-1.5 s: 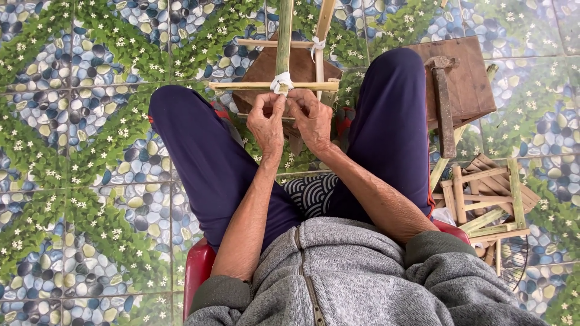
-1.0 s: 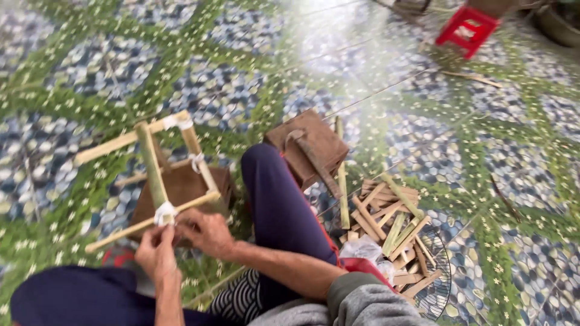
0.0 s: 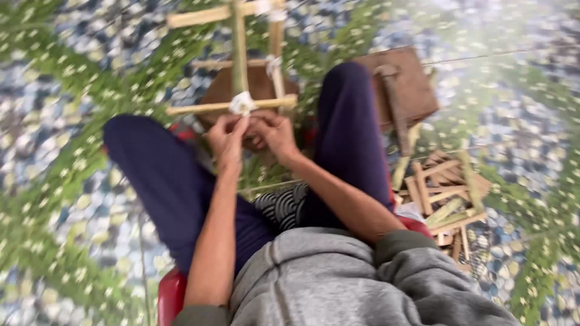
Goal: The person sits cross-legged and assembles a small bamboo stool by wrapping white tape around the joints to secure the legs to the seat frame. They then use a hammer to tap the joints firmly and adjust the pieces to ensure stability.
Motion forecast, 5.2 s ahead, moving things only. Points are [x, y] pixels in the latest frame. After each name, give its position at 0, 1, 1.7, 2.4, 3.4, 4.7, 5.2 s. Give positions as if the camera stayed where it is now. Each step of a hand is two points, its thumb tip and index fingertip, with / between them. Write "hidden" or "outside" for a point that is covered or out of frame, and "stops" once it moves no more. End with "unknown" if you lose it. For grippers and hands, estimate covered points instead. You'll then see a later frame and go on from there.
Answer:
bamboo stool frame: [239, 56] [237, 67] [242, 69] [237, 65] [234, 66] [231, 68] [232, 62]
white tape strip: [241, 104] [244, 107] [253, 109] [244, 105] [228, 119] [236, 108] [238, 102]
left hand: [246, 117]/[240, 115] [248, 117]/[243, 117] [257, 133]/[258, 135] [232, 121]/[234, 122] [213, 128]/[216, 125] [233, 119]/[233, 119] [229, 114]/[235, 115]
right hand: [253, 122]/[250, 117] [246, 125]/[250, 126] [249, 120]/[250, 121] [260, 114]/[259, 115] [226, 152]/[218, 151] [249, 99]/[247, 87] [249, 103]/[250, 99]

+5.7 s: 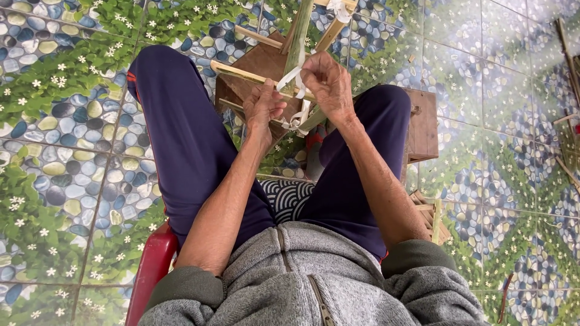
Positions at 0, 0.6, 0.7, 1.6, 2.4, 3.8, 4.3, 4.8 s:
bamboo stool frame: [298, 43] [298, 47] [299, 47] [306, 44] [308, 38] [306, 38] [309, 31] [304, 38]
white tape strip: [295, 78] [430, 59] hidden hidden hidden hidden hidden hidden
left hand: [269, 79]/[273, 91] [267, 83]/[269, 90] [265, 86]/[262, 94] [295, 95]/[284, 82] [301, 94]/[290, 81] [299, 93]/[288, 79] [291, 94]/[285, 78] [284, 87]/[285, 79]
right hand: [306, 73]/[306, 74] outside/[521, 32] unknown

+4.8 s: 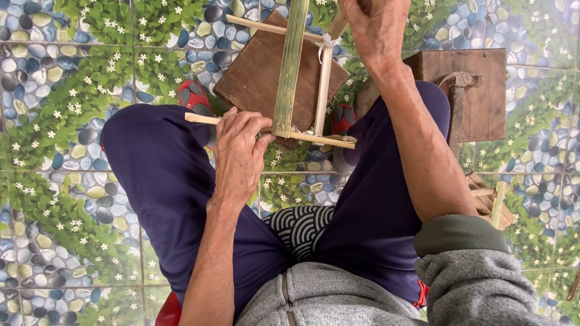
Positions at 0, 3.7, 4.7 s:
bamboo stool frame: [291, 62] [293, 69] [293, 82]

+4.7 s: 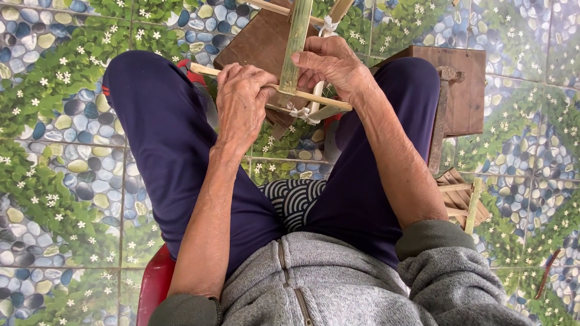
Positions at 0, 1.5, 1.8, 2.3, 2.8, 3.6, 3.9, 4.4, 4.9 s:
bamboo stool frame: [296, 38] [312, 23] [310, 24] [309, 24] [310, 22] [310, 12] [301, 23] [298, 20] [299, 29]
claw hammer: [441, 113] [441, 113] [441, 113] [441, 113] [441, 113] [441, 113] [441, 113] [441, 113] [448, 97]
left hand: [275, 90]/[279, 88] [295, 83]/[295, 68] [294, 79]/[294, 67] [292, 72]/[290, 76] [292, 79]/[290, 71] [286, 17]/[285, 13] [305, 10]/[305, 14] [307, 18]/[307, 16] [308, 16]/[307, 16]
right hand: [290, 59]/[291, 64] [313, 35]/[311, 54] [304, 39]/[295, 56] [302, 38]/[297, 55] [304, 38]/[299, 56] [298, 45]/[297, 65] [296, 45]/[294, 65] [448, 12]/[439, 17] [450, 103]/[455, 106]

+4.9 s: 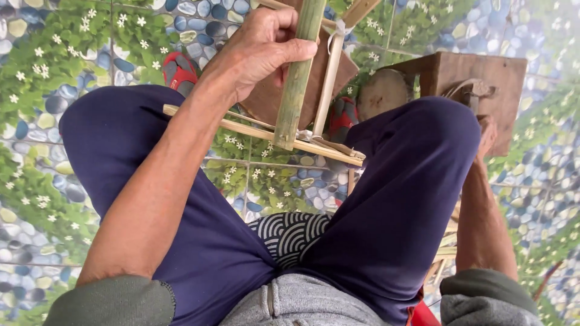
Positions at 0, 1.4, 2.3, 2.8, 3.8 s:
bamboo stool frame: [301, 63] [309, 64] [305, 69] [313, 66] [321, 66]
claw hammer: [475, 113] [304, 163] [306, 160] [312, 156] [329, 149]
left hand: [314, 47]/[313, 47] [319, 52]/[304, 55] [318, 50]/[322, 65] [335, 31]/[339, 39] [334, 17]/[331, 16]
right hand: [475, 118]/[481, 120] [327, 186]/[319, 134] [324, 180]/[315, 127] [327, 176]/[321, 135] [340, 178]/[336, 128]

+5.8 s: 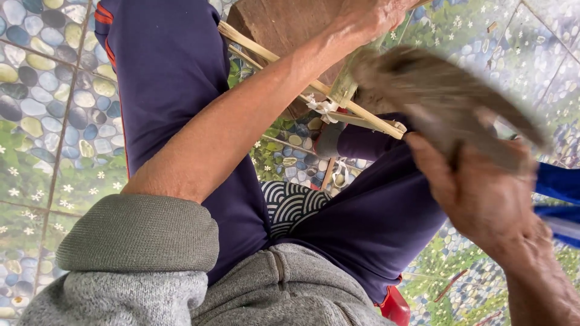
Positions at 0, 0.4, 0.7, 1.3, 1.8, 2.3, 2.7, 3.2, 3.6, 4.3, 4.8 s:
bamboo stool frame: hidden [363, 45] [362, 44] [381, 9] [380, 31] [364, 42] [367, 36] [369, 34] [371, 35] [364, 42] [364, 39]
claw hammer: [453, 113] [391, 120] [461, 139] [475, 143] [501, 129] stops
right hand: [415, 137]/[442, 129] [376, 147]/[388, 107] [443, 126]/[443, 122] [474, 140]/[486, 132] [524, 103]/[528, 97] [385, 155]/[389, 104] [372, 128]/[367, 113] [399, 95]/[391, 88] [388, 47]/[374, 62] [374, 48]/[363, 50] [410, 44]/[377, 49]

